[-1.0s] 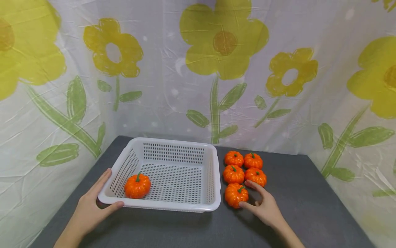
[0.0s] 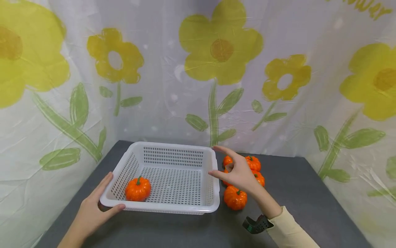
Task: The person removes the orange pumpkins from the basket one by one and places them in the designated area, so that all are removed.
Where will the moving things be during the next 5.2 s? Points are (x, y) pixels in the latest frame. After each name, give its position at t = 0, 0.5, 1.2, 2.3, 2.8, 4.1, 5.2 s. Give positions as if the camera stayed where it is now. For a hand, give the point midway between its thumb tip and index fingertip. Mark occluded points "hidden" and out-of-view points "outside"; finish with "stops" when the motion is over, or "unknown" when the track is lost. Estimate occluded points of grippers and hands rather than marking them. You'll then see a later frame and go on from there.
small orange pumpkin: (138, 189) (138, 189) (138, 189) (138, 189) (138, 189) (138, 189) (135, 177)
right hand: (208, 159) (189, 150) (161, 140) (147, 153) (144, 167) (140, 185) (138, 173)

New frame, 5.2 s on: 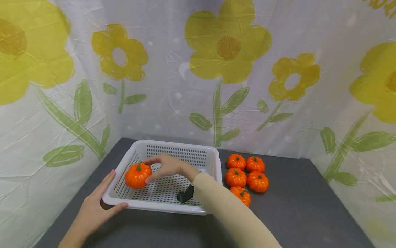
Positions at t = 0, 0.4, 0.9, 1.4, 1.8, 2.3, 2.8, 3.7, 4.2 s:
small orange pumpkin: (138, 176) (135, 160) (143, 163) (170, 164) (188, 165) (210, 168) (227, 172) (266, 188) (262, 196)
right hand: (141, 172) (140, 157) (147, 160) (171, 163) (190, 164) (212, 168) (229, 173) (266, 188) (264, 195)

